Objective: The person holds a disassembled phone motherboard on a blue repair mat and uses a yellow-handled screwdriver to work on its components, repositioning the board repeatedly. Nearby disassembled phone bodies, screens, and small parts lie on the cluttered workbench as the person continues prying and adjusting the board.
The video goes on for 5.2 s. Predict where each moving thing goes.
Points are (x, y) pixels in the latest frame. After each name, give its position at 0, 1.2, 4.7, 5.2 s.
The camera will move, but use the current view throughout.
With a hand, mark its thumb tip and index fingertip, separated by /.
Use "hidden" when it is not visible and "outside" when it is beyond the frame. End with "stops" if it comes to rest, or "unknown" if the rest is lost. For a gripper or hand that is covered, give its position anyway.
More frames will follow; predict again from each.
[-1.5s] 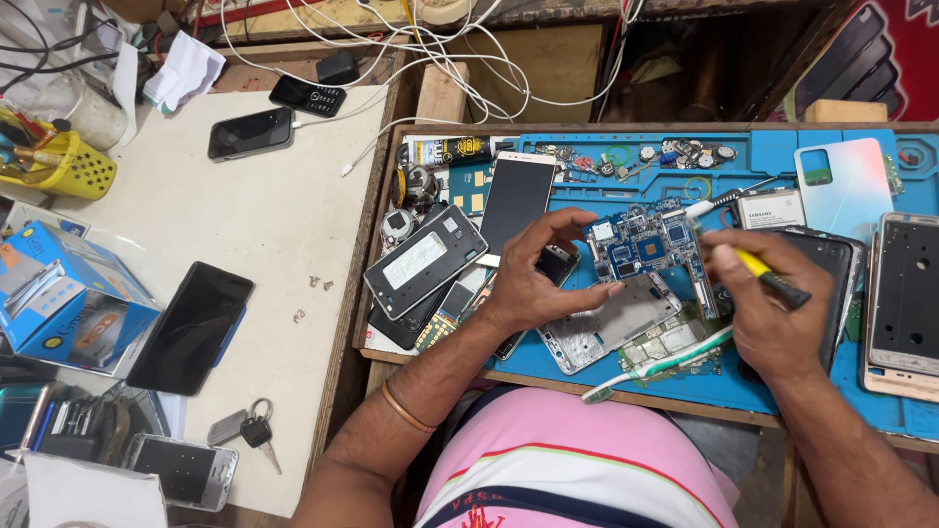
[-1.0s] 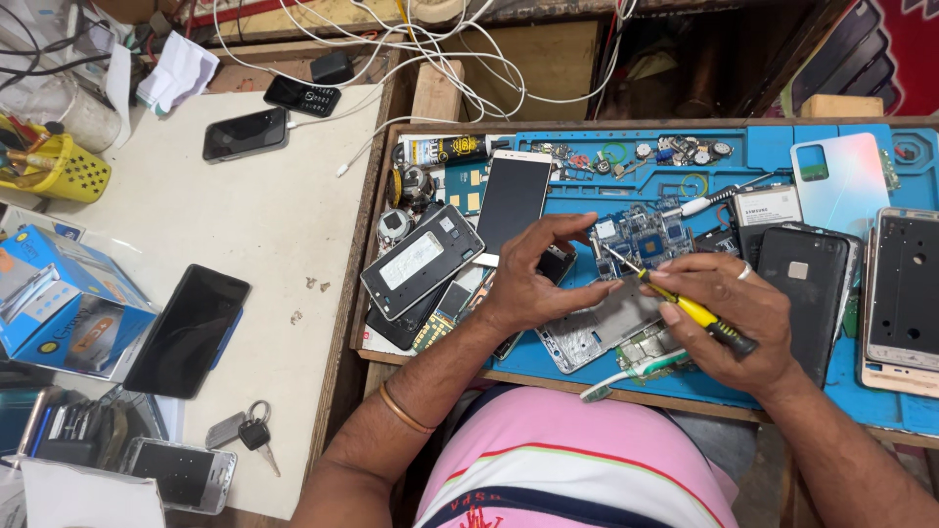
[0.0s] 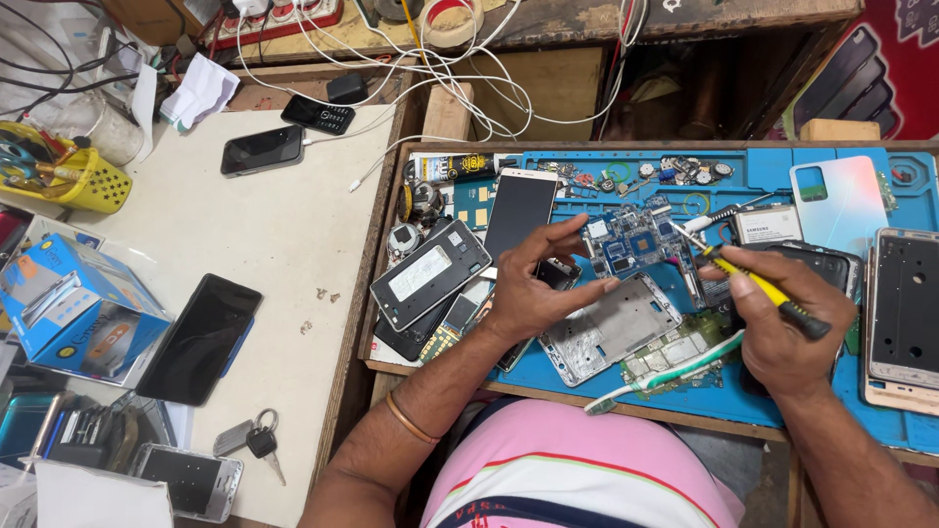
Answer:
blue phone motherboard: (635, 242) (641, 256) (646, 290) (634, 276)
yellow-handled screwdriver: (763, 286) (726, 289) (745, 323) (729, 308)
right hand: (734, 279)/(726, 259) (691, 282)/(670, 280) (708, 309)/(688, 321) (695, 298)/(671, 311)

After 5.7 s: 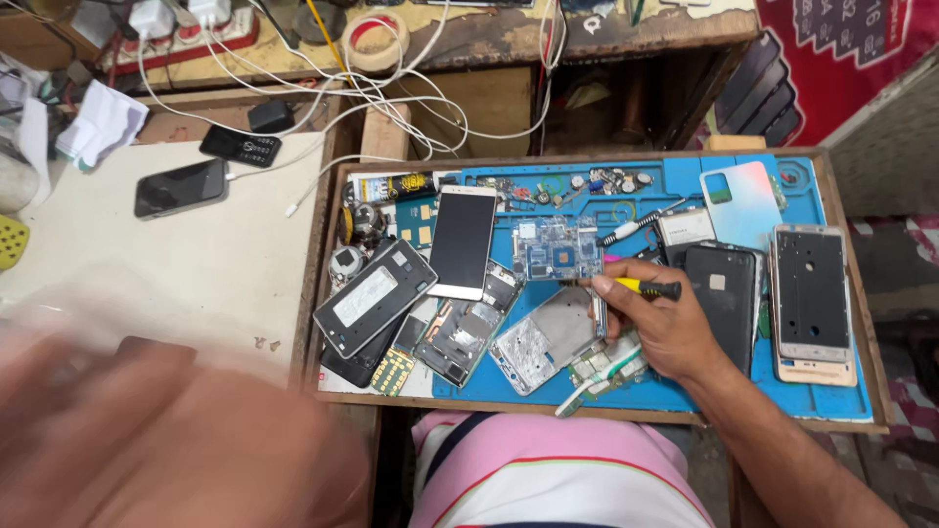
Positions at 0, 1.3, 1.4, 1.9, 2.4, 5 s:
blue phone motherboard: (558, 251) (575, 279) (580, 276) (598, 267) (572, 303) (561, 304)
yellow-handled screwdriver: (634, 286) (654, 312) (661, 310) (681, 302) (655, 327) (653, 322)
left hand: (297, 402)/(158, 300) (515, 203)/(485, 196) (515, 199)/(482, 197) (518, 201)/(488, 191) (514, 210)/(488, 184) unknown
right hand: (604, 282)/(588, 287) (627, 308)/(614, 311) (632, 306)/(619, 307) (651, 297)/(632, 297) (620, 320)/(612, 326) (622, 314)/(603, 326)

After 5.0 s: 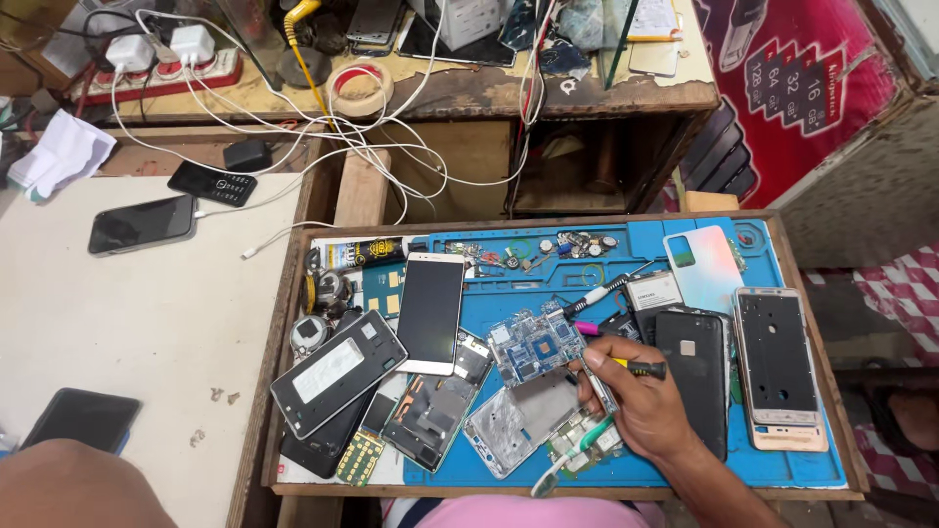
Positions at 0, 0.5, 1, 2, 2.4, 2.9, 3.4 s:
blue phone motherboard: (536, 345) (533, 323) (536, 329) (479, 275) (479, 273) (487, 273) (417, 272)
yellow-handled screwdriver: (625, 364) (616, 358) (617, 360) (633, 364) (629, 415) (587, 408) (587, 408)
right hand: (594, 355)/(576, 367) (588, 350)/(568, 357) (592, 353)/(572, 359) (610, 366)/(599, 349) (606, 437)/(596, 404) (616, 416)/(583, 362) (611, 419)/(600, 397)

